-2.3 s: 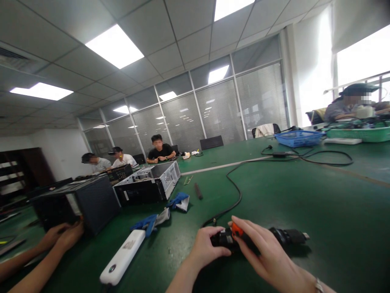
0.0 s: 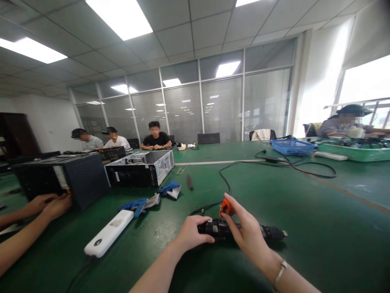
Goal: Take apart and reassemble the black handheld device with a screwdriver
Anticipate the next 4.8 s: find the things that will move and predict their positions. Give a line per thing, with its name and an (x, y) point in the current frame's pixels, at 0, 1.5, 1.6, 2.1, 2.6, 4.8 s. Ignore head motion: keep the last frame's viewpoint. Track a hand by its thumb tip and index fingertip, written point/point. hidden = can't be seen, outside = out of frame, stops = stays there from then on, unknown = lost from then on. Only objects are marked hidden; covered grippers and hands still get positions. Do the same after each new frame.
orange and black screwdriver: (225, 208) (217, 216) (218, 217) (224, 216) (215, 217) (238, 268)
right hand: (227, 215)/(224, 196) (219, 225)/(218, 208) (221, 226)/(220, 209) (224, 224)/(225, 207) (217, 223)/(214, 208) (233, 267)/(223, 253)

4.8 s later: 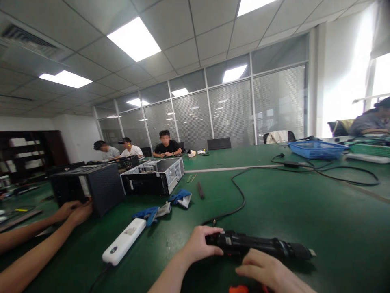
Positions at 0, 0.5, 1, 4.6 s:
left hand: (225, 259)/(224, 232) (224, 261)/(223, 232) (225, 257)/(225, 232) (219, 246)/(222, 240)
right hand: (249, 287)/(237, 270) (264, 252)/(254, 238) (265, 255)/(253, 238) unknown

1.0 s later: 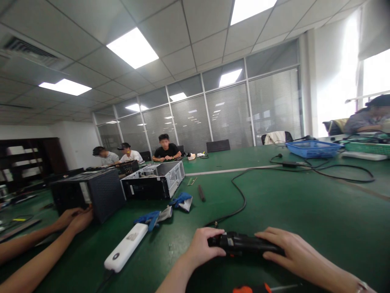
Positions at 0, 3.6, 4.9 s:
black corded handheld device body: (255, 246) hidden (363, 211)
left hand: (228, 258)/(227, 233) (222, 247)/(225, 242) (222, 247)/(225, 241)

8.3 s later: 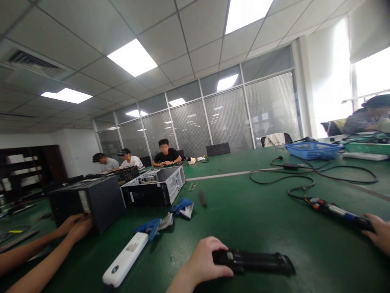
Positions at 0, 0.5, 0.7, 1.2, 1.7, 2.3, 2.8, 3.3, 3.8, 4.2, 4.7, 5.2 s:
black corded handheld device body: hidden (319, 217) (326, 219) (315, 216) (278, 234) (263, 240) (265, 241) (255, 242) (253, 244) (251, 243) (247, 246) (244, 248)
black plastic casing cover: (253, 261) (252, 258) (251, 258) (250, 257) (255, 263) (258, 267) (255, 256) (248, 231) (249, 236) (249, 237) (248, 238) (248, 240)
left hand: (236, 282)/(231, 255) (234, 275)/(232, 253) (234, 274)/(232, 253) (235, 275)/(232, 254) (237, 283)/(232, 254) (238, 286)/(232, 257) (232, 269)/(230, 243) (229, 244)/(225, 227) (231, 246)/(228, 229) (230, 247)/(228, 227) (231, 250)/(229, 227) (228, 250)/(228, 228)

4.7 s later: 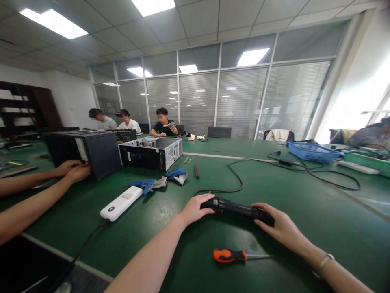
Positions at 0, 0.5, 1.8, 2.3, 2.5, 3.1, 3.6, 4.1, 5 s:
orange and black screwdriver: (241, 256) (241, 256) (241, 256) (241, 256) (245, 240) (254, 210) (251, 212) (240, 213) (233, 204)
black corded handheld device body: (238, 212) (237, 214) (234, 211) (240, 214) (242, 216) (241, 216) (248, 219) stops
black plastic casing cover: (232, 208) (231, 209) (230, 207) (234, 209) (235, 211) (234, 212) (240, 214) (239, 214) (240, 217)
left hand: (215, 213)/(217, 196) (212, 213)/(216, 197) (214, 215)/(215, 201) (215, 215)/(216, 201) (215, 217)/(216, 202) (215, 218)/(216, 202) (220, 220)/(223, 206) (221, 221)/(222, 205) (221, 225)/(223, 206)
right hand: (257, 220)/(252, 207) (258, 223)/(252, 208) (238, 215)/(245, 212) (237, 215)/(238, 206) (228, 254)/(228, 250) (247, 216)/(256, 197) (246, 217)/(256, 204) (239, 218)/(237, 204) (234, 211)/(231, 194)

